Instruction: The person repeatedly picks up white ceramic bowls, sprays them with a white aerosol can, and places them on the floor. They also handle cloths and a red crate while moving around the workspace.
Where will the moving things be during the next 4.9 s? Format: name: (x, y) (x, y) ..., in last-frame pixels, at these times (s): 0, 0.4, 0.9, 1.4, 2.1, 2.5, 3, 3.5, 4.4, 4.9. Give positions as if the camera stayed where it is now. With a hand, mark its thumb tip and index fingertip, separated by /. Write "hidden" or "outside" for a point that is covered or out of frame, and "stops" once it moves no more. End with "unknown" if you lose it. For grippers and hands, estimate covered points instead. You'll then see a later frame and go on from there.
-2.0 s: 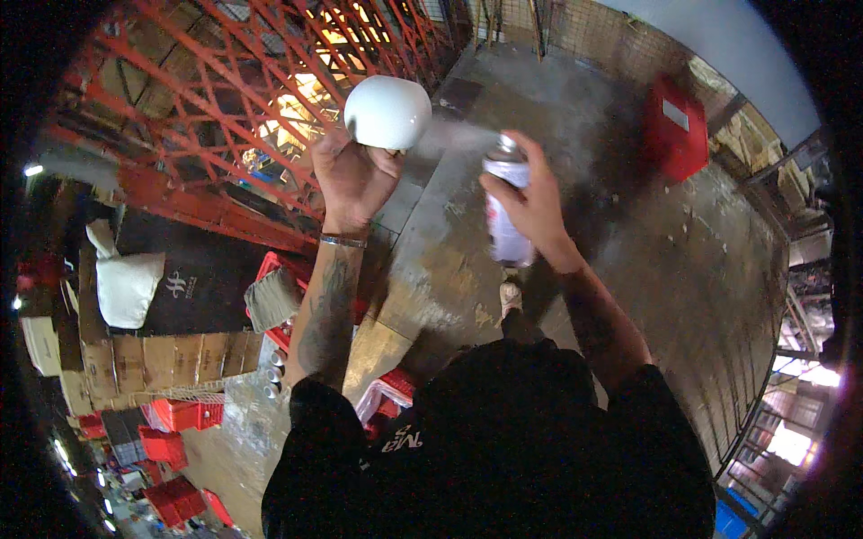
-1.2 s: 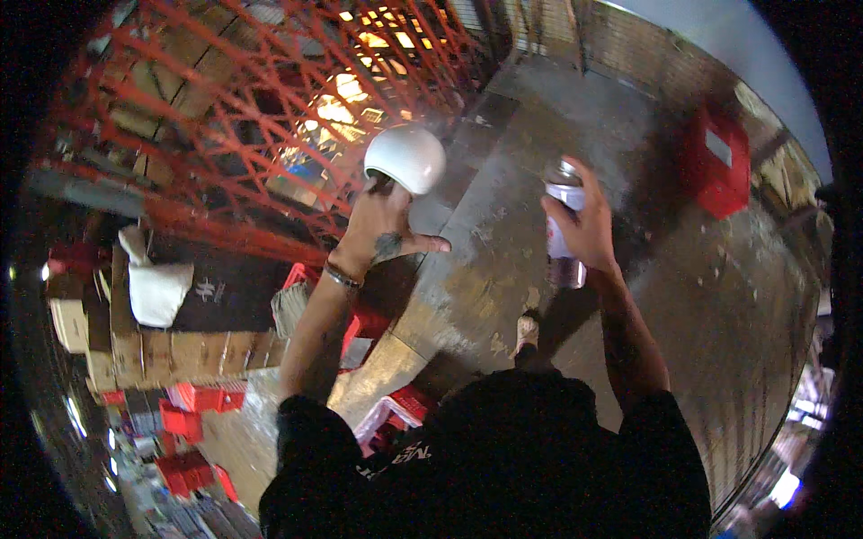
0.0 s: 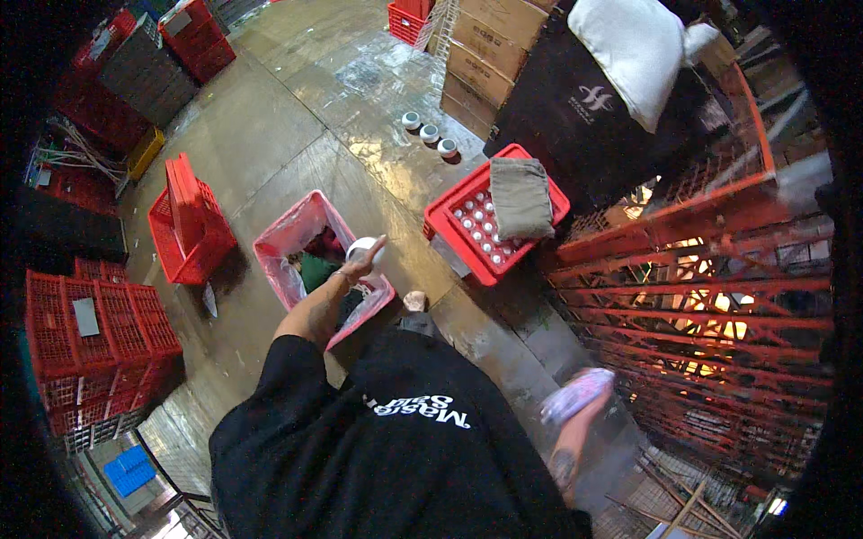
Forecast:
white aerosol spray paint can: (576, 395) (524, 259) (459, 268) (434, 251) (485, 269) (495, 288) (476, 257) (466, 283) (260, 406) (228, 395)
round white ceramic bowl: (364, 253) (373, 184) (400, 162) (422, 158) (413, 161) stops
red cloth with green lining: (325, 244) (325, 244) (325, 244) (325, 244) (325, 244) (325, 244) (319, 243) (314, 288) (270, 484) (235, 458)
green cloth: (317, 272) (317, 272) (317, 272) (317, 272) (317, 272) (322, 291) (368, 297) stops
left hand: (378, 253)/(373, 247) (394, 179)/(378, 187) (421, 170)/(405, 177) (446, 172)/(427, 165) (343, 255)/(331, 252) (306, 283)/(305, 309) (348, 245)/(346, 241) (330, 287)/(312, 287) (244, 452)/(262, 436) (191, 449)/(208, 451)
right hand: (601, 383)/(583, 371) (527, 232)/(514, 228) (457, 251)/(465, 258) (436, 244)/(451, 256) (473, 251)/(480, 250) (484, 278)/(486, 278) (461, 245)/(470, 244) (449, 268)/(451, 260) (264, 413)/(260, 428) (222, 394)/(232, 417)

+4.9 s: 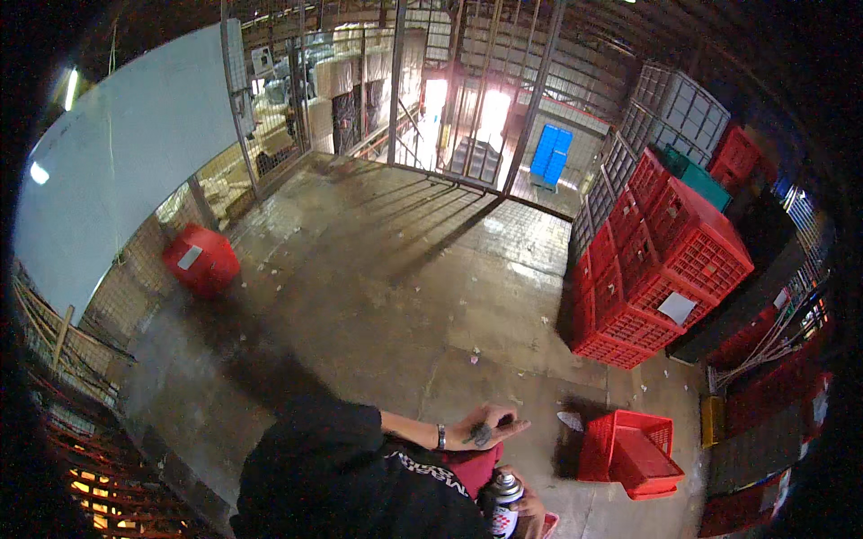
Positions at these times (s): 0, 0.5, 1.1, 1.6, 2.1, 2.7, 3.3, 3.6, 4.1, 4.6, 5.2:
white aerosol spray paint can: (503, 505) (501, 503) (437, 450) (430, 441) outside outside (436, 538) (462, 526) (371, 292) (388, 273) (321, 334)
round white ceramic bowl: hidden hidden hidden hidden hidden hidden (536, 500) (502, 504) (430, 503) (346, 420) (248, 484)
red cloth with green lining: (472, 468) (459, 479) (412, 378) (420, 369) (467, 513) outside (495, 521) outside (509, 503) (509, 503) hidden
left hand: (524, 425)/(505, 424) (525, 441)/(508, 434) (408, 390)/(419, 393) (453, 374)/(449, 390) (445, 477)/(447, 468) (467, 520)/(482, 529) (562, 509)/(538, 515) (525, 525)/(530, 529) (444, 528)/(432, 524) (386, 427)/(357, 431) (290, 472)/(268, 473)
right hand: (509, 509)/(493, 473) (519, 493)/(501, 454) (426, 438)/(425, 419) (435, 415)/(452, 413) outside/(468, 534) outside outside outside (358, 276)/(351, 291) (382, 251)/(358, 265) (311, 333)/(297, 342)

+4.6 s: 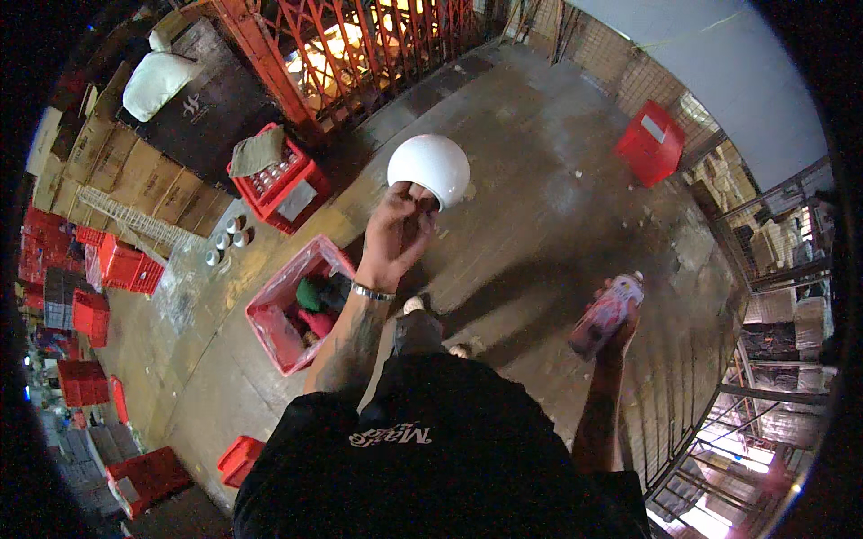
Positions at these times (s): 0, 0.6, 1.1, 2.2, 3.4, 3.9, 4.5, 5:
white aerosol spray paint can: (605, 315) (549, 206) (501, 189) (568, 122) (479, 35) (501, 60) (495, 77) (513, 63)
round white ceramic bowl: (429, 171) (397, 84) (369, 104) (388, 116) (403, 10) (405, 11) (428, 16) (476, 15)
left hand: (407, 208)/(416, 182) (400, 118)/(406, 105) (347, 112)/(357, 109) (372, 125)/(373, 115) (387, 15)/(394, 15) (419, 27)/(418, 26) (423, 14)/(424, 21) (463, 22)/(467, 20)
right hand: (634, 311)/(624, 281) (550, 192)/(546, 182) (513, 161)/(530, 159) (585, 122)/(565, 118) (506, 20)/(494, 10) (517, 39)/(526, 39) (488, 67)/(513, 47) (532, 47)/(521, 36)

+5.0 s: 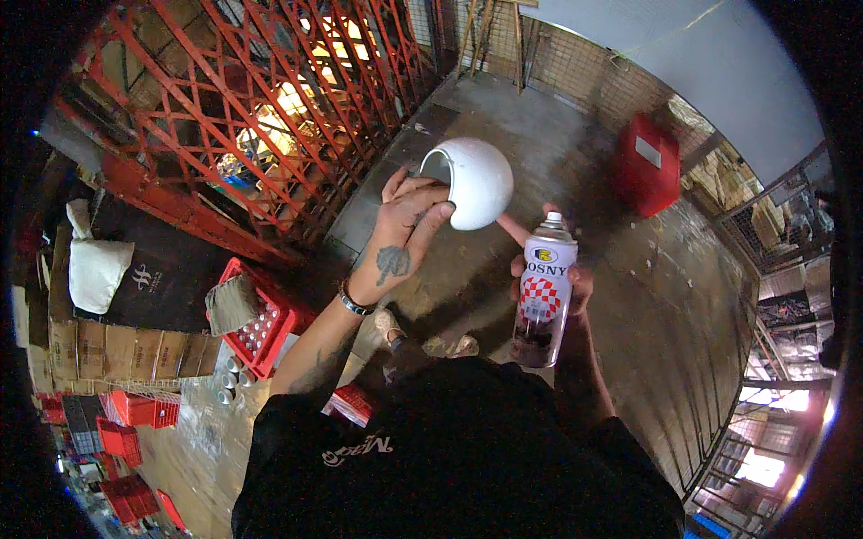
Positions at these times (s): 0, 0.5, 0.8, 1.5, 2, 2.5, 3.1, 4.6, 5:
white aerosol spray paint can: (543, 294) (530, 288) (526, 270) (513, 330) (528, 339) (519, 340) (502, 332) (471, 301) (376, 313)
round white ceramic bowl: (468, 183) (470, 193) (459, 189) (439, 258) (479, 268) (460, 284) (447, 275) (423, 279) (314, 313)
left hand: (448, 210)/(452, 197) (462, 243)/(452, 229) (454, 236)/(446, 222) (429, 264)/(421, 256) (465, 269)/(462, 252) (450, 288)/(443, 268) (421, 278)/(425, 259) (419, 279)/(407, 282) (307, 314)/(303, 325)
right hand: (578, 268)/(545, 202) (558, 263)/(538, 206) (511, 293)/(524, 206) (474, 306)/(479, 245) (506, 328)/(523, 273) (495, 329)/(508, 271) (479, 320)/(490, 267) (467, 313)/(450, 264) (367, 325)/(333, 284)

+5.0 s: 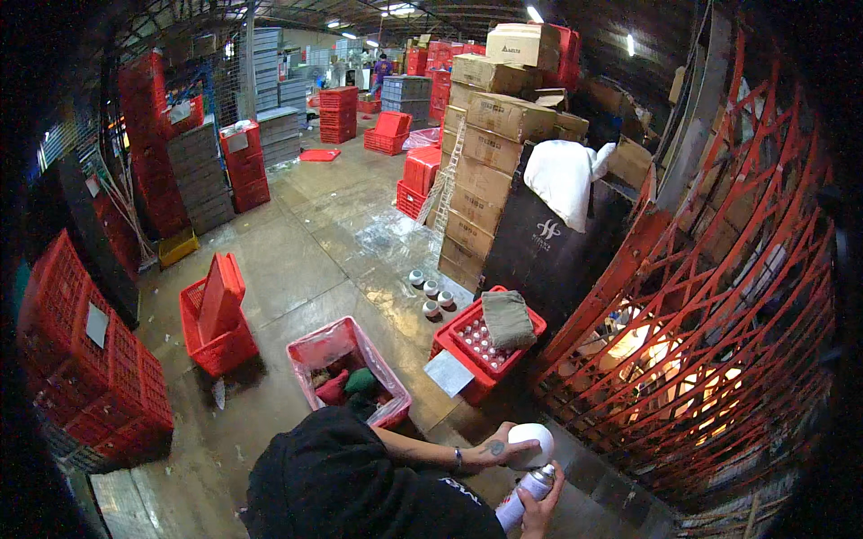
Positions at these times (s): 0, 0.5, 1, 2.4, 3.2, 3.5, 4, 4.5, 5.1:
white aerosol spray paint can: (523, 499) (519, 502) (520, 504) (534, 484) (535, 482) (536, 488) (536, 491) (538, 493) outside
round white ceramic bowl: (530, 445) (525, 453) (524, 455) (532, 437) (534, 437) (535, 441) (536, 443) (532, 448) (542, 523)
left hand: (537, 444)/(516, 427) (532, 453)/(515, 433) (532, 454)/(514, 441) (537, 437)/(519, 423) (541, 435)/(522, 422) (543, 441)/(522, 428) (543, 443)/(523, 431) (534, 449)/(524, 440) (556, 511)/(554, 514)
right hand: (518, 492)/(553, 465) (517, 497)/(548, 472) (514, 500)/(547, 475) (529, 480)/(557, 454) (532, 480)/(559, 454) (531, 485)/(560, 459) (530, 487)/(560, 461) (529, 486)/(564, 462) outside

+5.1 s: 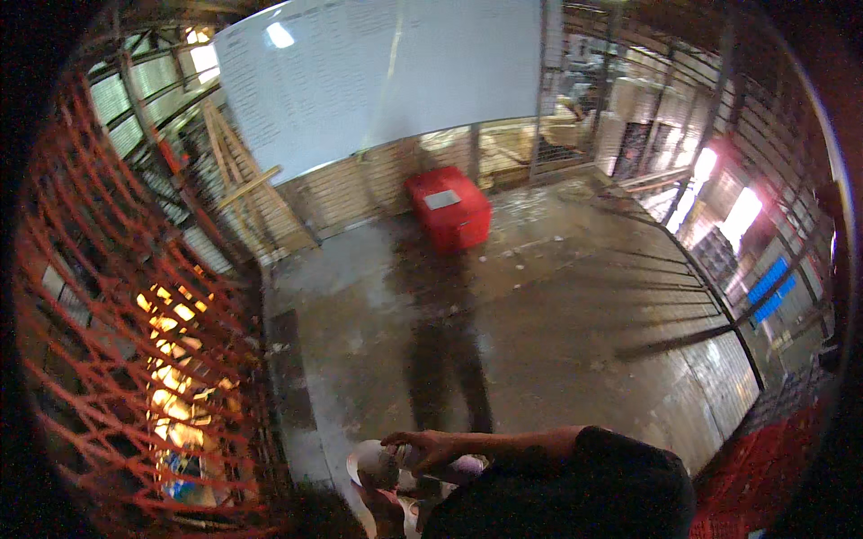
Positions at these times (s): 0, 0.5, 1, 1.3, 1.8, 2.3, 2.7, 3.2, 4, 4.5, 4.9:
white aerosol spray paint can: (445, 466) (490, 445) (481, 455) (484, 450) (429, 437) (370, 525) (355, 515) (340, 519) (345, 513) stops
round white ceramic bowl: (374, 464) (425, 426) (413, 442) (417, 440) (388, 448) outside outside outside stops
left hand: (356, 473)/(356, 458) (409, 435)/(408, 426) (391, 448)/(400, 435) (407, 452)/(402, 438) (393, 448)/(377, 447) outside outside outside outside outside outside
right hand: (414, 477)/(381, 442) (464, 448)/(449, 408) (452, 460)/(433, 421) (460, 460)/(438, 420) (421, 460)/(389, 433) (374, 533)/(326, 537) (358, 523)/(314, 522) (341, 528)/(297, 524) (347, 523)/(308, 519) stops

